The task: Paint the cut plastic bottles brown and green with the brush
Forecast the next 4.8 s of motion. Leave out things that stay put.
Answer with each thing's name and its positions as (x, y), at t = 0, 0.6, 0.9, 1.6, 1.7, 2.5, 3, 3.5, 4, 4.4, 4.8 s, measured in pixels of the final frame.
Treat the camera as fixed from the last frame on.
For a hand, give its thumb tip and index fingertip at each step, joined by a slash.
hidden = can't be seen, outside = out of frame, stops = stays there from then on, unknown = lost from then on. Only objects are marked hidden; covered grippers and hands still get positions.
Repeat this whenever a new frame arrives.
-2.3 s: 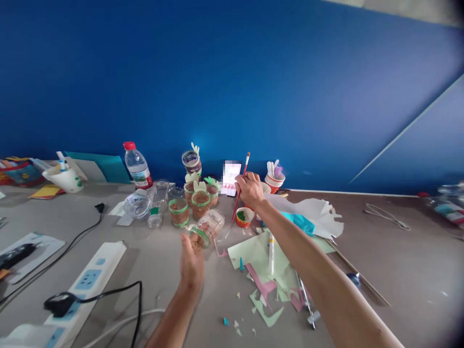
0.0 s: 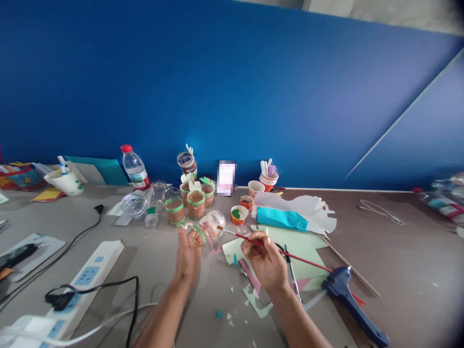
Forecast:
red paintbrush: (290, 255) (286, 252) (286, 252) (286, 252) (286, 253) (285, 253) (283, 257) (280, 256) (269, 239) (272, 240) (274, 242)
left hand: (181, 223)/(205, 230) (180, 222)/(204, 230) (181, 222)/(205, 229) (180, 222)/(204, 230) (180, 222)/(204, 231) (180, 221)/(205, 230) (180, 222)/(206, 228) (180, 223)/(207, 227) (180, 223)/(206, 228) (183, 226)/(208, 228) (189, 230)/(212, 233)
right hand: (265, 237)/(251, 240) (265, 237)/(252, 241) (266, 237)/(251, 241) (266, 237)/(252, 240) (266, 237)/(252, 240) (262, 238)/(250, 242) (256, 243)/(250, 242) (253, 246)/(249, 243) (252, 239)/(248, 239) (253, 237)/(249, 237) (247, 240)/(242, 242)

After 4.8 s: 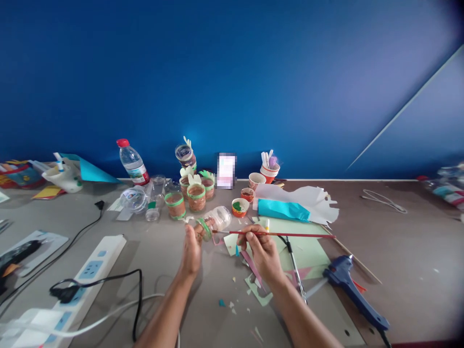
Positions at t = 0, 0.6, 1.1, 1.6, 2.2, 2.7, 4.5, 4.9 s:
red paintbrush: (276, 233) (274, 238) (288, 234) (284, 235) (296, 238) (322, 237) (267, 171) (301, 176)
left hand: (190, 223)/(213, 226) (187, 222)/(214, 223) (185, 222)/(212, 222) (183, 219)/(211, 223) (180, 216)/(208, 222) (177, 216)/(204, 222) (183, 219)/(208, 220) (181, 218)/(207, 218)
right hand: (248, 232)/(243, 234) (245, 233)/(240, 235) (255, 228)/(250, 229) (252, 229)/(247, 230) (256, 227)/(252, 228) (280, 216)/(276, 215) (255, 179)/(253, 184) (275, 175)/(273, 179)

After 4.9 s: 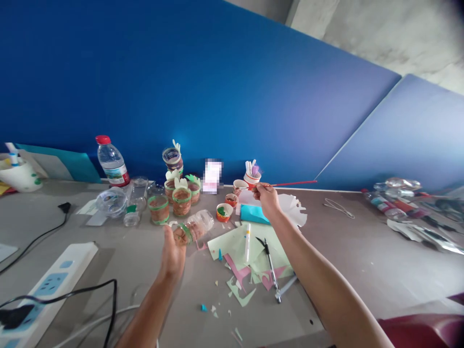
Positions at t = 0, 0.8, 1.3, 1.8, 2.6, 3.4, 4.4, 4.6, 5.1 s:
red paintbrush: (279, 185) (274, 190) (259, 219) (253, 227) (257, 230) (251, 232) (262, 228) (258, 228) (258, 228)
right hand: (258, 183)/(255, 187) (252, 188)/(251, 192) (242, 217)/(239, 218) (231, 226)/(227, 228) (233, 229)/(228, 231) (229, 230)/(224, 232) (236, 225)/(232, 226) stops

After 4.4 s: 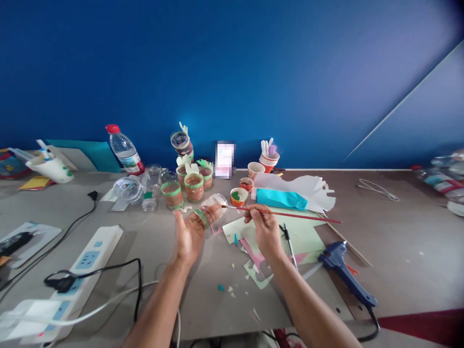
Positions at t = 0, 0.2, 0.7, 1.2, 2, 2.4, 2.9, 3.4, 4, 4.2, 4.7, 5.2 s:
red paintbrush: (281, 214) (277, 214) (276, 213) (280, 211) (282, 211) (280, 210) (281, 217) (275, 226) (270, 224) (272, 224) (271, 227) (267, 224)
left hand: (176, 208)/(207, 205) (176, 208)/(207, 205) (175, 207)/(205, 206) (176, 207)/(208, 205) (174, 207)/(208, 200) (175, 206)/(206, 198) (176, 205)/(207, 203) (178, 205)/(207, 206) (188, 215)/(210, 206) (184, 213)/(209, 204) (168, 208)/(200, 204) (166, 210)/(197, 198)
right hand: (251, 211)/(247, 212) (251, 210)/(247, 212) (253, 210)/(248, 211) (254, 209)/(249, 211) (255, 209)/(251, 210) (256, 207)/(253, 210) (254, 211)/(250, 212) (243, 218)/(239, 217) stops

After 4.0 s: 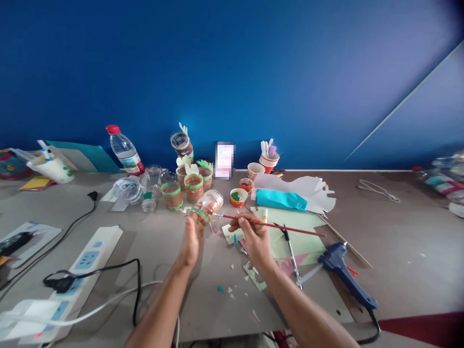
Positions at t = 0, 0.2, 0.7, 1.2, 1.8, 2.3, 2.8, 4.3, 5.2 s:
cut plastic bottle with green rim: (208, 205) (206, 204) (207, 204) (205, 204) (215, 208) (212, 208) (215, 209) stops
red paintbrush: (270, 224) (271, 224) (270, 227) (266, 224) (281, 221) (286, 219) (280, 217) (276, 217) (273, 216)
left hand: (187, 215)/(209, 206) (183, 213)/(209, 204) (167, 209)/(199, 204) (165, 210)/(196, 198) (187, 216)/(213, 208) (197, 217)/(214, 216) (199, 220)/(213, 215) (196, 218)/(216, 213) (201, 221)/(216, 226)
right hand: (240, 217)/(237, 218) (243, 217)/(240, 218) (241, 219)/(238, 219) (241, 218)/(239, 219) (249, 215)/(245, 216) stops

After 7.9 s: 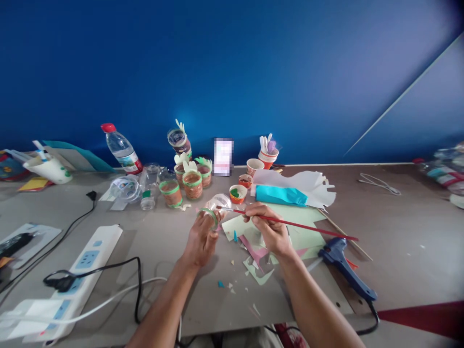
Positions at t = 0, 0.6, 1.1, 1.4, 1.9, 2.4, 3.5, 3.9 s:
red paintbrush: (286, 223) (284, 210) (277, 208) (278, 208) (287, 216) (289, 214) (291, 210) (288, 212)
right hand: (253, 218)/(246, 219) (256, 208)/(251, 209) (255, 206)/(251, 208) (256, 205)/(252, 207) (253, 213)/(249, 215) (257, 211)/(252, 213) (258, 206)/(253, 207) (258, 208)/(252, 208)

